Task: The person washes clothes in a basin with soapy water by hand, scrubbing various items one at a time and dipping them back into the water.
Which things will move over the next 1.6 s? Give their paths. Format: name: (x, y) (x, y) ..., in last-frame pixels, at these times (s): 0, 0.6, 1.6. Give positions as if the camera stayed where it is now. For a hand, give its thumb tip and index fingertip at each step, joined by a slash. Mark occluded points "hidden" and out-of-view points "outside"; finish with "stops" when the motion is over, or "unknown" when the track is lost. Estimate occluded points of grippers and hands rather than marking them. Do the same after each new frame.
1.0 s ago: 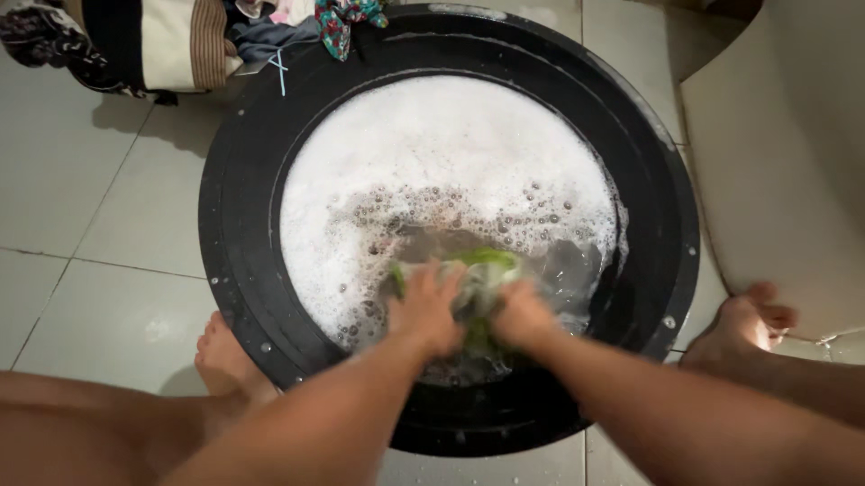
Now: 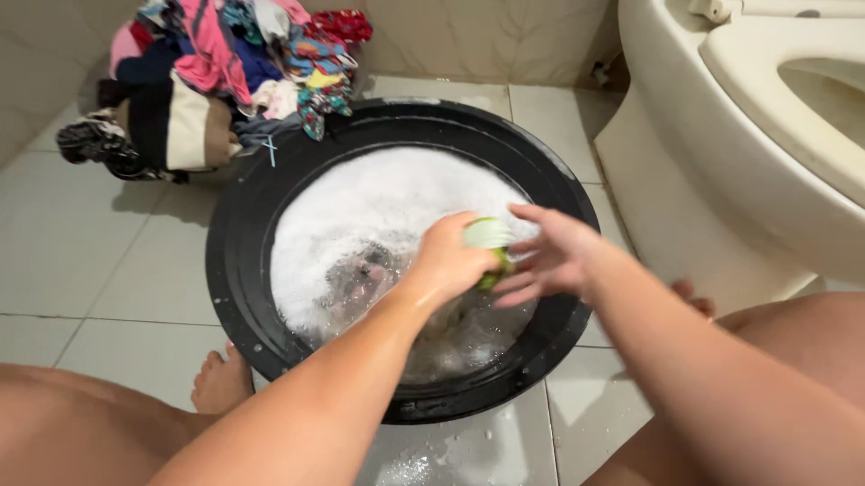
green and white cloth: (489, 248) (470, 258) (458, 265)
left hand: (487, 265)/(483, 236) (459, 196)/(487, 218) (416, 256)/(413, 274)
right hand: (514, 209)/(502, 236) (473, 211)/(477, 220) (447, 239)/(447, 238)

